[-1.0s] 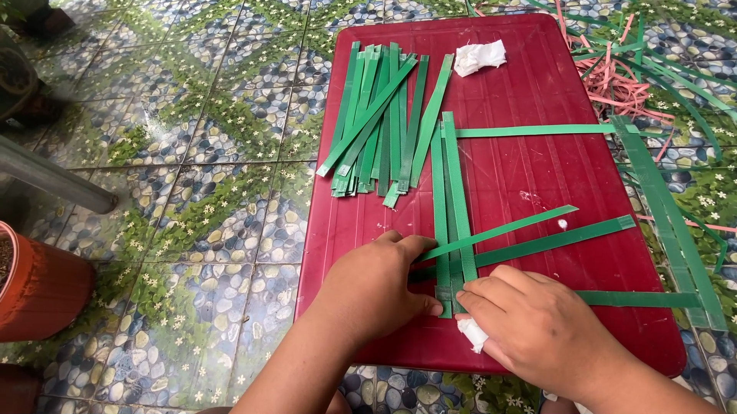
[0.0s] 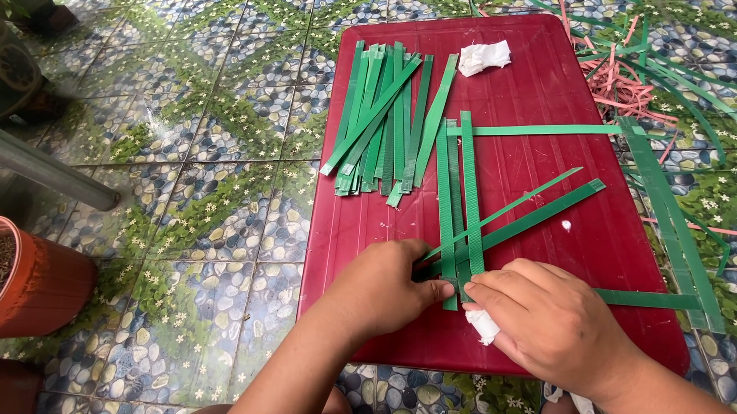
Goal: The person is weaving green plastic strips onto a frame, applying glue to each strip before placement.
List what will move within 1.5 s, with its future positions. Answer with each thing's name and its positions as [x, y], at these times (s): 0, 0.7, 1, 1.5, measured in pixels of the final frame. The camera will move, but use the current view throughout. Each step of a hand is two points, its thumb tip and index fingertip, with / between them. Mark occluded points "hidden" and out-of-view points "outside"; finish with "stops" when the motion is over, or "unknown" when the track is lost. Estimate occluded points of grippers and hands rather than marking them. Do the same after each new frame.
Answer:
green plastic strip: [472, 210] [478, 206] [488, 215] [483, 219]
left hand: [448, 289]/[422, 283] [442, 292]/[420, 274] [446, 304]/[422, 265] [436, 307]/[421, 259]
right hand: [494, 304]/[471, 285] [474, 319]/[461, 295] [484, 318]/[480, 276] [483, 323]/[471, 288]

